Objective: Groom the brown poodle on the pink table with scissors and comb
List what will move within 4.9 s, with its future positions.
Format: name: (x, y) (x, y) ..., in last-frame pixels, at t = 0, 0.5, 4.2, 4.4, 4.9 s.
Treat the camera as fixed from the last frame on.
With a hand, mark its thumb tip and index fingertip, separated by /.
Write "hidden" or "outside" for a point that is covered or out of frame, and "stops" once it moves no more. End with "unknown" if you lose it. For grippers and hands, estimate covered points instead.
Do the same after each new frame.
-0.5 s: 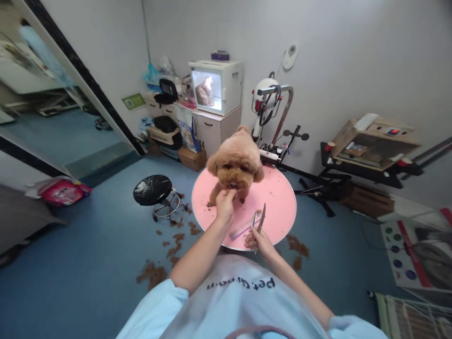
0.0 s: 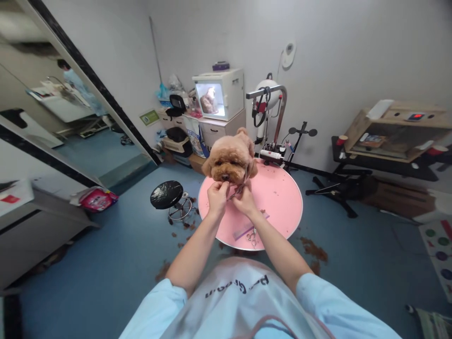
curved silver scissors: (241, 186) (240, 180) hidden (250, 229) (275, 215)
straight silver scissors: (253, 234) (253, 234) (253, 234) (255, 226) (279, 216)
left hand: (228, 182)/(225, 188) (225, 179)/(223, 185) (223, 192)/(222, 196) (234, 195)/(232, 190) (228, 179)/(228, 179)
right hand: (234, 196)/(236, 190) (235, 189)/(236, 184) (237, 209)/(236, 209) (252, 228)/(258, 229) (279, 221)/(283, 222)

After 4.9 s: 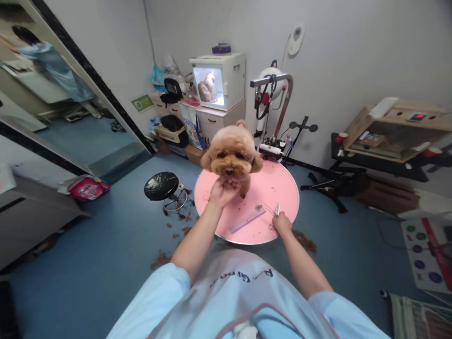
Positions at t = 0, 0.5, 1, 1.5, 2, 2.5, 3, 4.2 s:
curved silver scissors: (272, 212) (248, 222) (235, 204) (220, 186) (220, 192) (254, 202) (256, 192) (268, 189)
purple grooming comb: (248, 221) (240, 226) (243, 207) (236, 181) (232, 186) (249, 193) (248, 190) (257, 198)
brown poodle: (232, 155) (228, 146) (229, 149) (233, 147) (231, 148) (232, 149) (236, 146) (236, 152)
left hand: (228, 176)/(228, 176) (222, 147)/(226, 144) (220, 154)/(224, 152) (230, 155)/(231, 156) (227, 156)/(229, 159) (224, 153)/(228, 153) (224, 159)/(224, 156) (232, 178)/(223, 180)
right hand: (277, 219)/(280, 219) (257, 223)/(254, 218) (247, 220)/(245, 215) (220, 181)/(220, 183) (220, 188)/(221, 191) (242, 196)/(242, 198) (248, 196)/(249, 197) (267, 193)/(272, 194)

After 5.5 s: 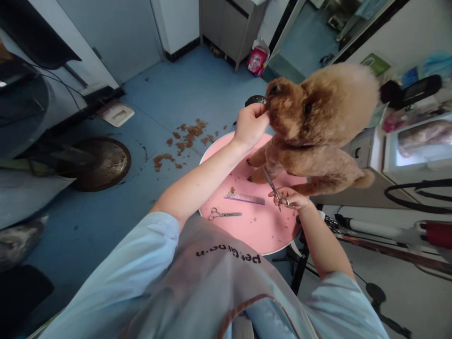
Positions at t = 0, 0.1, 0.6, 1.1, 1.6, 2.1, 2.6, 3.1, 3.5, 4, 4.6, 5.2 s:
curved silver scissors: (275, 190) (274, 191) (271, 191) (270, 191) (255, 186) (244, 181) (241, 177) (242, 174) (240, 176) (240, 176) (239, 178) (236, 179)
brown poodle: (314, 137) (314, 136) (311, 135) (309, 135) (295, 120) (281, 104) (278, 99) stops
left hand: (276, 105)/(266, 118) (275, 105)/(265, 118) (273, 109)/(264, 119) (273, 109)/(263, 119) (270, 110)/(260, 120) (266, 106)/(256, 112) (264, 105)/(253, 109) stops
right hand: (284, 202)/(270, 196) (283, 202)/(270, 197) (279, 203)/(267, 197) (277, 204)/(266, 198) (256, 199)/(250, 190) (240, 189)/(241, 182) (236, 183)/(239, 176) (234, 180)/(237, 175) (235, 180)/(238, 175) (239, 178)/(240, 173) (241, 177)/(241, 174) (237, 175)/(240, 174)

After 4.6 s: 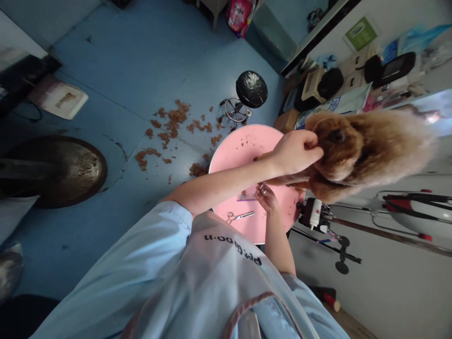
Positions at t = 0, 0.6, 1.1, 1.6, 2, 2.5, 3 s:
curved silver scissors: (261, 189) (254, 188) (251, 191) (259, 193) (265, 197) (267, 195) (262, 201)
brown poodle: (346, 154) (346, 153) (347, 153) (349, 157) (349, 162) (353, 165) (346, 170)
left hand: (320, 148)/(309, 154) (320, 146)/(309, 152) (318, 146)/(310, 152) (317, 146)/(308, 154) (316, 146)/(307, 154) (313, 141)/(304, 150) (301, 155)/(293, 152)
right hand: (263, 189)/(261, 184) (256, 185)/(257, 182) (250, 193)/(248, 189) (259, 201)/(255, 195) (269, 209)/(262, 202) (274, 208)/(267, 204) (268, 207)/(267, 201)

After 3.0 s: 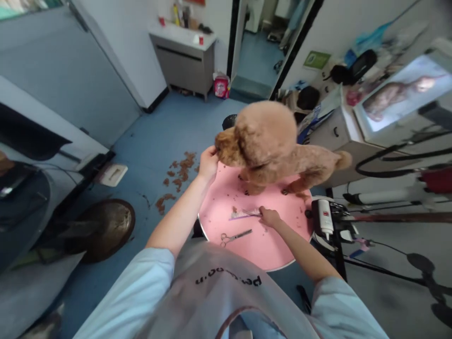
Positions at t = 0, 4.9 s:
curved silver scissors: (256, 215) (238, 186)
right hand: (262, 219)/(261, 213) (241, 181)/(243, 180)

